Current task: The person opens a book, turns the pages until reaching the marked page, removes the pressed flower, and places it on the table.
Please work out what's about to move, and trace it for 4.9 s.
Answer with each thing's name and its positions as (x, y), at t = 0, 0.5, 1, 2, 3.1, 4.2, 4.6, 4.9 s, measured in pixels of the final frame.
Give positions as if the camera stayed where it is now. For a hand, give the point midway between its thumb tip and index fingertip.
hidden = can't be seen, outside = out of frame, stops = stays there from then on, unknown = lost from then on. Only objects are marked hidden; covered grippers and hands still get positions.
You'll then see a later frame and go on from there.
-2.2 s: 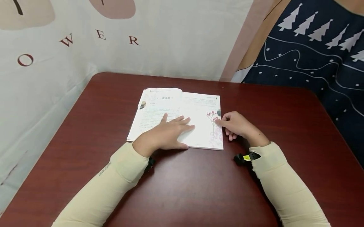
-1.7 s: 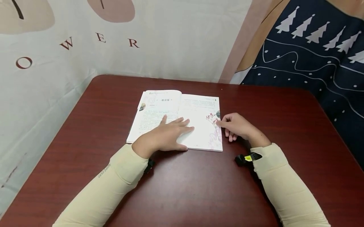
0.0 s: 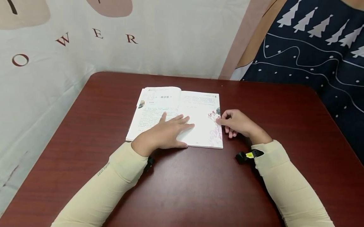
pressed pink flower sprig: (214, 120) (215, 119) (217, 117) (226, 114) (229, 118) stops
right hand: (214, 123) (215, 122) (215, 120) (224, 114) (228, 118) (226, 119) (216, 133) (217, 137)

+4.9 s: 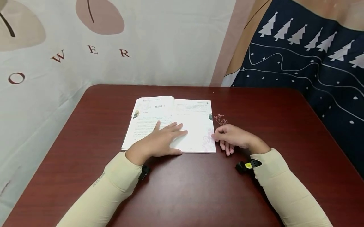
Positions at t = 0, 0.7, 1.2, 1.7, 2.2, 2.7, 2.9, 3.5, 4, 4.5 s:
paperback book with illustrated cover: (171, 125) (171, 125) (171, 125) (171, 124) (172, 124) (172, 124) (172, 124) (172, 123) (175, 123) (187, 124)

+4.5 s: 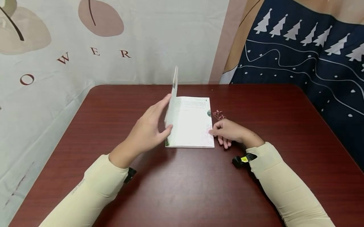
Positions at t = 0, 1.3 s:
left hand: (166, 111) (201, 134)

